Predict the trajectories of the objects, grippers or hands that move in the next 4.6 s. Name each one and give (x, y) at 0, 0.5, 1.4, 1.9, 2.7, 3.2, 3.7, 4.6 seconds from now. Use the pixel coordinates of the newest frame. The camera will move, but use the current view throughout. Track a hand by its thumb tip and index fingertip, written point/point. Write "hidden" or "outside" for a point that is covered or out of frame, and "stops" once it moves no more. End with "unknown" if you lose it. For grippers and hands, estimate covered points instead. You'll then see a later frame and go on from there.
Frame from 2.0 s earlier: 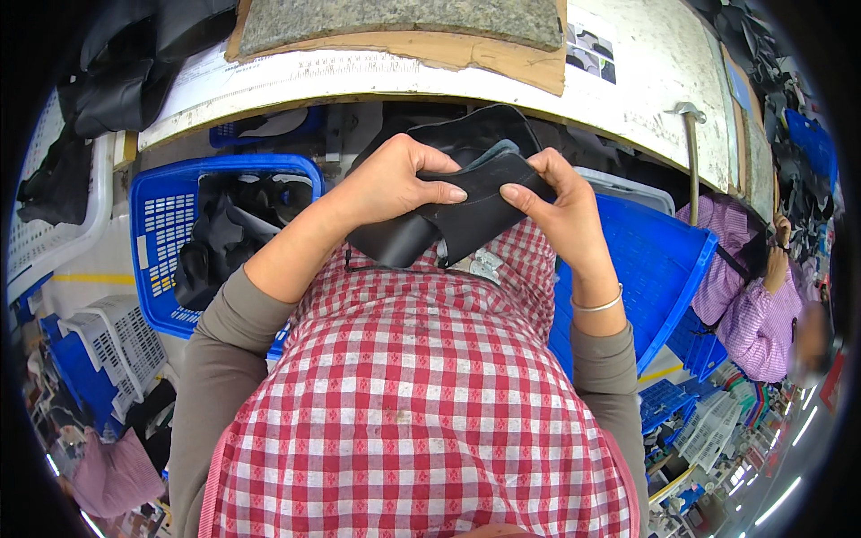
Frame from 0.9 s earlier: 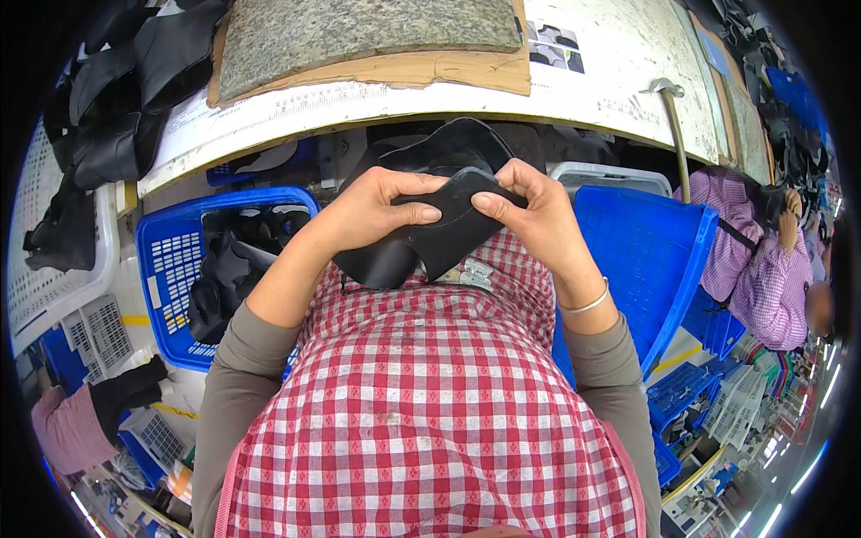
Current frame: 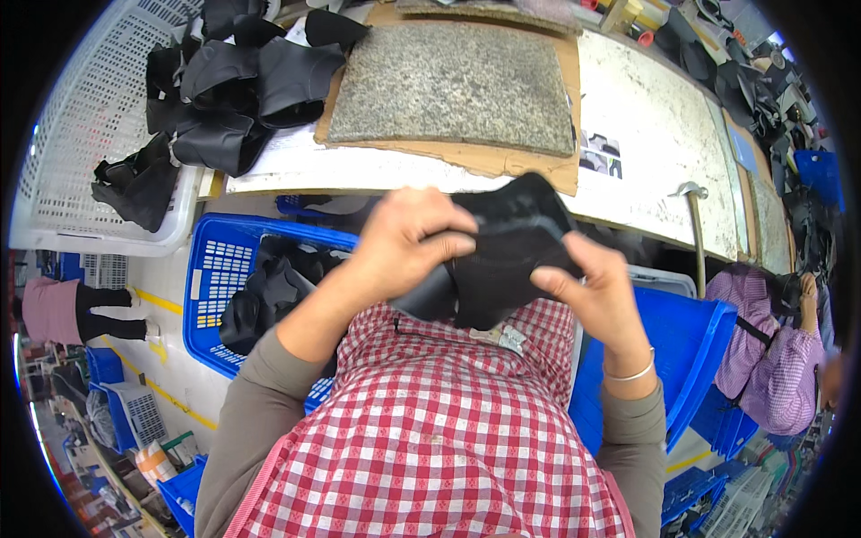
claw hammer with wooden handle: (696, 219) (696, 219) (696, 219) (697, 220) (512, 68) (503, 97) (539, 67) (564, 68)
black leather shoe upper: (491, 253) (435, 40) (464, 56) (501, 53) (482, 66) (486, 67) (482, 72) (400, 28)
left hand: (458, 240)/(464, 224) (438, 122)/(447, 67) (427, 86)/(455, 41) (445, 76)/(490, 50) (477, 47)/(479, 40) (484, 43)/(476, 41) (471, 51)/(475, 43) (506, 13)/(514, 8)
right hand: (533, 273)/(545, 258) (480, 181)/(496, 99) (670, 277)/(676, 228) (699, 243)/(704, 226) (517, 86)/(533, 83) (511, 109)/(525, 100) (523, 99)/(540, 101) (575, 104)/(582, 109)

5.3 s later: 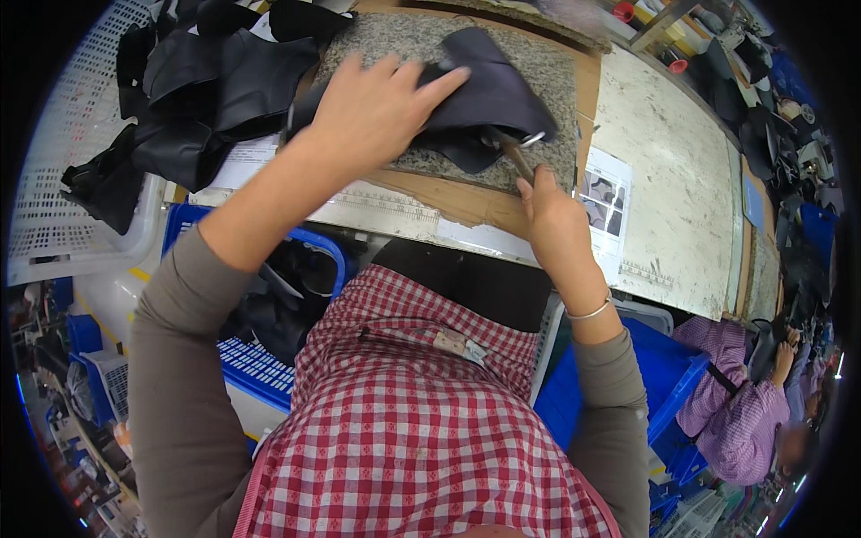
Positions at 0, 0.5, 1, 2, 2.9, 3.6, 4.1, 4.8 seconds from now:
claw hammer with wooden handle: (515, 156) (510, 143) (555, 176) (515, 189) (460, 113) (463, 156) (502, 118) (503, 150)
black leather shoe upper: (464, 105) (433, 105) (434, 36) hidden hidden hidden hidden hidden
black leather shoe upper: (262, 81) (262, 81) (262, 81) (429, 104) (425, 111) (452, 90) (370, 98) (439, 98)
left hand: (419, 113)/(455, 75) (427, 126)/(415, 115) (436, 45)/(418, 22) (384, 66)/(428, 48) (436, 60)/(410, 61) (382, 120)/(361, 97) (503, 56)/(517, 30) (414, 128)/(446, 68)
right hand: (518, 187)/(536, 181) (518, 160)/(544, 166) (544, 203)/(543, 206) (520, 226)/(532, 229) (452, 158)/(484, 153) (466, 188)/(486, 193) (507, 168)/(533, 162) (505, 179)/(525, 178)

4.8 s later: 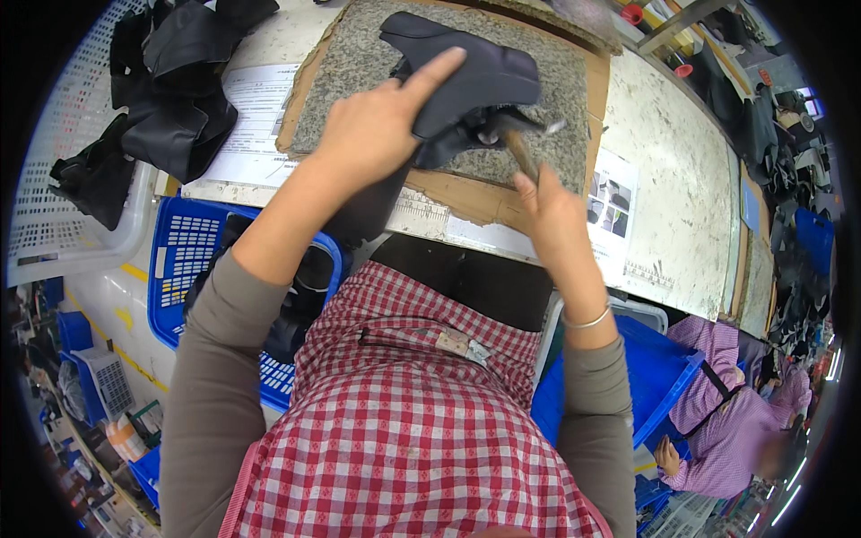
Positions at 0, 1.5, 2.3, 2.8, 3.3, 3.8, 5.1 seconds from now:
claw hammer with wooden handle: (518, 148) (541, 211) (503, 242) (510, 175) (518, 151) (515, 108) (614, 118)
black leather shoe upper: (195, 38) (198, 8) outside (459, 65) (485, 85) (477, 87) hidden
left hand: (426, 121)/(464, 60) (191, 47)/(192, 25) (168, 27)/outside (355, 71)/(419, 17) (460, 64)/(512, 43) (466, 59)/(496, 45) unknown
right hand: (517, 178)/(536, 177) (542, 240)/(554, 249) (502, 274)/(526, 277) (517, 215)/(527, 214) (530, 183)/(547, 195) (501, 145)/(528, 153) (596, 191)/(602, 197)

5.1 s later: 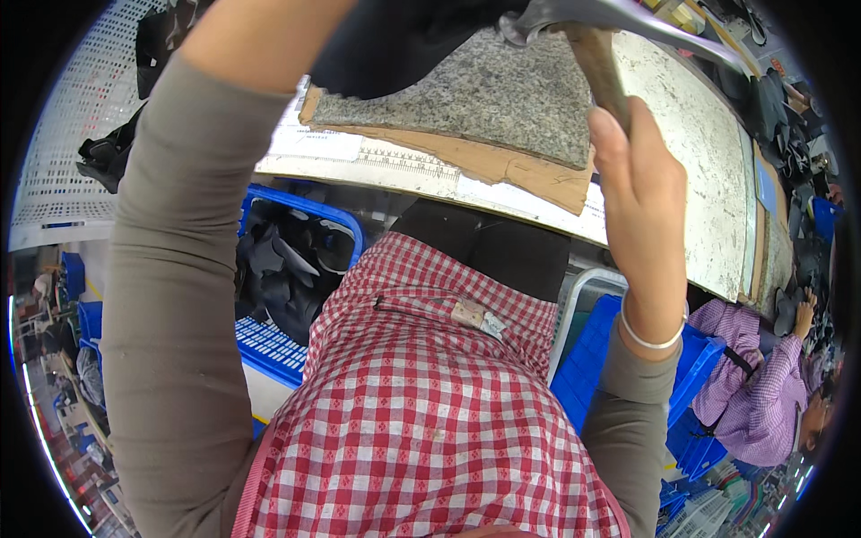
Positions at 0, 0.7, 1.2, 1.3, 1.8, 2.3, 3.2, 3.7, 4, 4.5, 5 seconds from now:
claw hammer with wooden handle: (596, 65) (556, 129) (550, 109) (569, 98) (565, 144) (530, 193) (538, 194) (531, 129) (498, 87) (505, 76) (510, 109)
black leather shoe upper: hidden (534, 77) (509, 72) (504, 70) outside hidden hidden hidden hidden hidden hidden
black leather shoe upper: (200, 102) (200, 102) (200, 102) (200, 102) (200, 102) (195, 103) outside (485, 63) stops
right hand: (586, 127)/(597, 141) (553, 149)/(573, 150) (555, 131)/(578, 142) (564, 135)/(583, 146) (559, 175)/(564, 181) (532, 220)/(546, 225) (534, 225)/(550, 221) (538, 160)/(555, 160) (509, 99)/(536, 110) (512, 107)/(540, 119) (514, 130)/(538, 138)

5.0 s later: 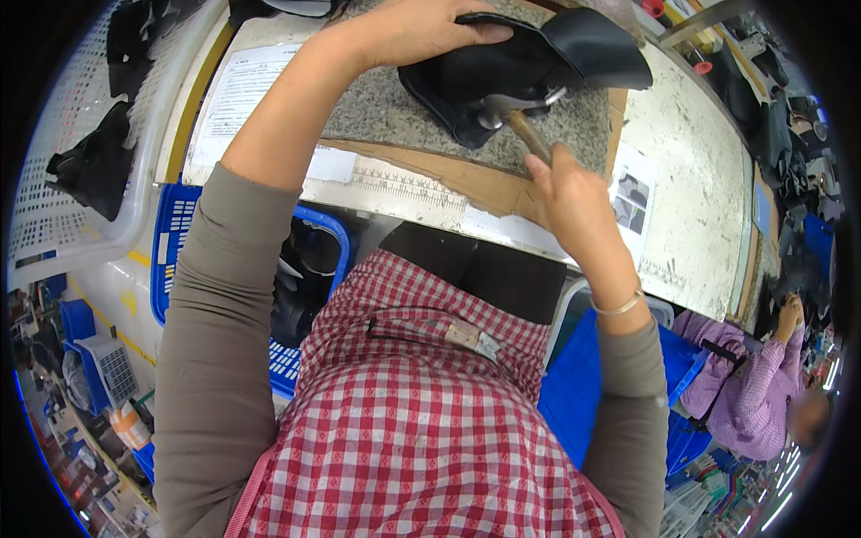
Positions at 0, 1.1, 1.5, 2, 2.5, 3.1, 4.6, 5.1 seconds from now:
claw hammer with wooden handle: (525, 130) (547, 108) (552, 96) (498, 113) (628, 165) (582, 172) (628, 188) (676, 178)
black leather shoe upper: (504, 74) (507, 75) (514, 74) (514, 51) outside (523, 88) hidden hidden
left hand: (498, 36)/(490, 22) (515, 31)/(505, 22) (511, 34)/(504, 21) (415, 45)/(402, 13) unknown
right hand: (528, 156)/(552, 165) (548, 131)/(570, 146) (536, 134)/(560, 146) (495, 162)/(502, 156) (560, 205)/(575, 197) (551, 196)/(567, 196) (612, 218)/(613, 220) (658, 186)/(676, 169)

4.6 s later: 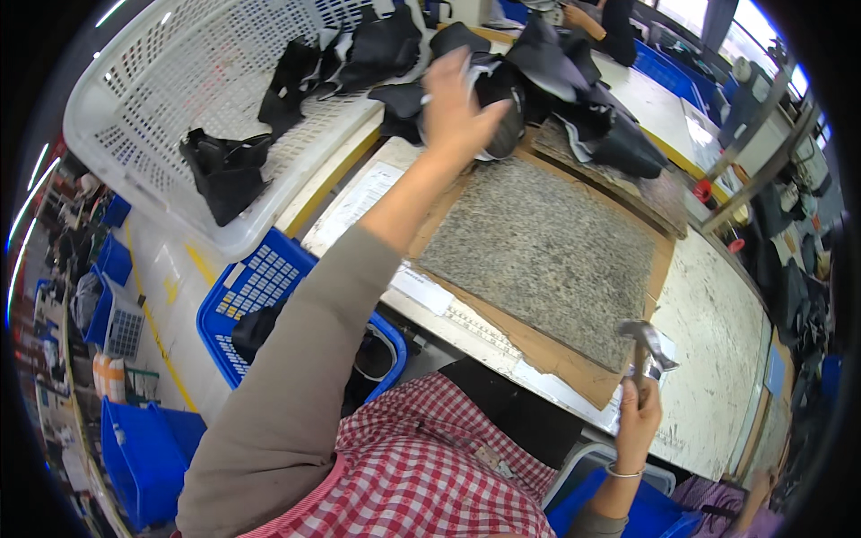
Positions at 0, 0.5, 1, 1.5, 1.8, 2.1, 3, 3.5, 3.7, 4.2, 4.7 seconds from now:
claw hammer with wooden handle: (640, 360) (687, 353) hidden hidden hidden (683, 373) stops
bunch of black shoe uppers with grey lining: (226, 171) (226, 171) (226, 171) (226, 171) (220, 165) (228, 169) (544, 173) (623, 226) (608, 231) (583, 199) (558, 220)
stack of black uppers with white lining: (484, 101) (482, 94) (517, 73) (502, 100) (490, 93) (490, 93) (490, 93) (490, 93) (490, 93) hidden hidden
black shoe upper with white lining: (612, 141) (612, 141) (601, 128) (633, 132) (617, 140) (617, 140) hidden hidden hidden hidden hidden
left hand: (505, 110)/(460, 57) (453, 98)/(440, 110) (510, 39)/(480, 24) (491, 96)/(487, 82) (250, 160)/(250, 150) (224, 181)/(229, 166) (499, 7)/outside (564, 254)/(572, 205) (570, 274)/(590, 238) (497, 205)/(504, 198) (569, 221)/(574, 195)
right hand: (628, 386)/(630, 388) (676, 361)/(694, 346) (617, 145)/(608, 154) (629, 151)/(621, 149) (618, 180)/(616, 179) (596, 252)/(588, 249) (592, 340)/(641, 286) (641, 305)/(629, 293) (652, 318)/(636, 296) (688, 311)/(671, 301) (662, 295)/(636, 268)

